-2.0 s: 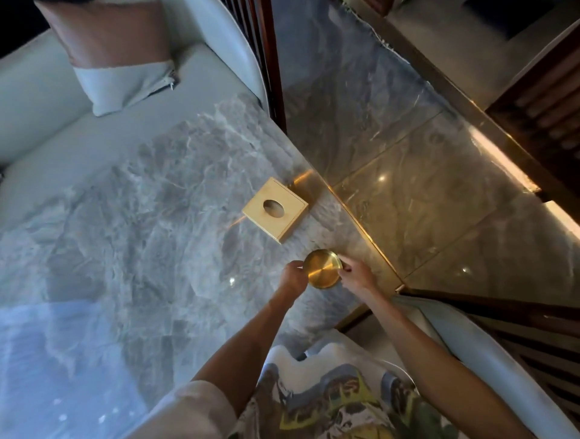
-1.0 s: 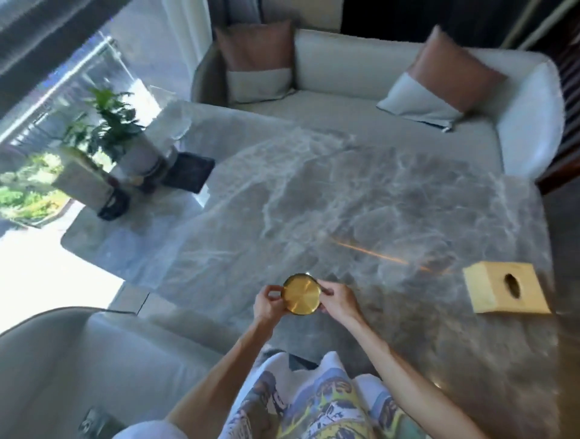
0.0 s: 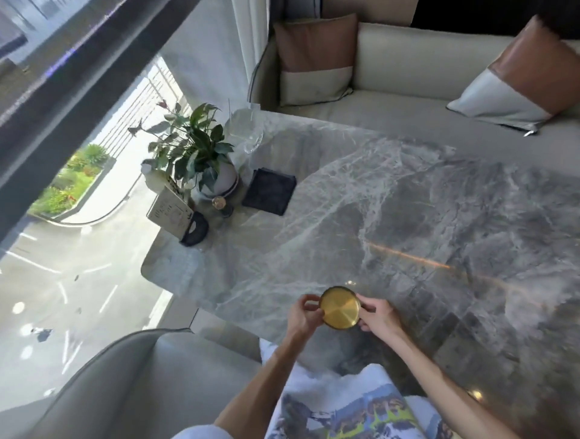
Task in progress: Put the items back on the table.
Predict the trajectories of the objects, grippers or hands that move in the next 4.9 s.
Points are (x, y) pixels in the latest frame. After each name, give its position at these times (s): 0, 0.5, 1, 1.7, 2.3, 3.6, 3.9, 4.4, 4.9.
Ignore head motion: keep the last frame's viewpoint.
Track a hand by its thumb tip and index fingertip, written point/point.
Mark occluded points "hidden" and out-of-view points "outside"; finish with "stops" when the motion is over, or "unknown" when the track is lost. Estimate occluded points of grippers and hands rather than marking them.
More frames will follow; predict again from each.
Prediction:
round gold ashtray: (340, 308) (236, 249) (235, 235) (241, 236) stops
left hand: (321, 316)/(323, 305) (217, 252)/(218, 247) (217, 237)/(212, 235) (222, 237)/(221, 236) (221, 235)/(223, 238) (400, 335)/(385, 311) (408, 334)/(402, 313) (475, 344)/(460, 335) outside
right hand: (359, 311)/(356, 296) (244, 249)/(247, 236) (243, 233)/(251, 222) (253, 232)/(253, 229) (253, 230)/(254, 228) (472, 382)/(479, 375) (507, 388)/(510, 381) outside outside

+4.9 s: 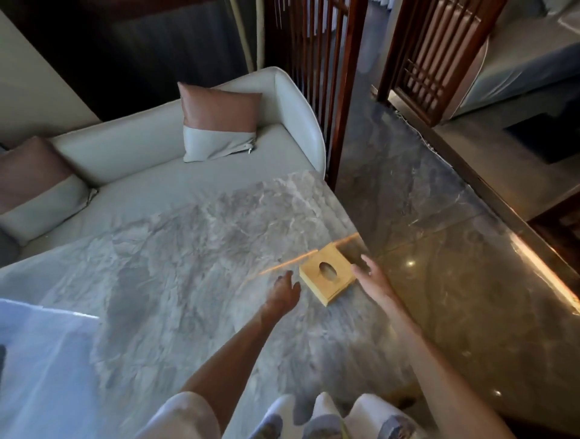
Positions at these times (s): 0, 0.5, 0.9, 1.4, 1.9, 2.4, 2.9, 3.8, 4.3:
yellow tissue box: (327, 273) (329, 272) (321, 293) (256, 373) outside outside outside outside outside
left hand: (297, 285)/(289, 275) (325, 267)/(313, 257) (317, 286)/(302, 283) (250, 376)/(240, 379) outside outside outside outside outside
right hand: (351, 266)/(361, 257) (335, 268)/(349, 257) (324, 290)/(337, 278) (251, 379)/(259, 339) outside outside outside outside outside

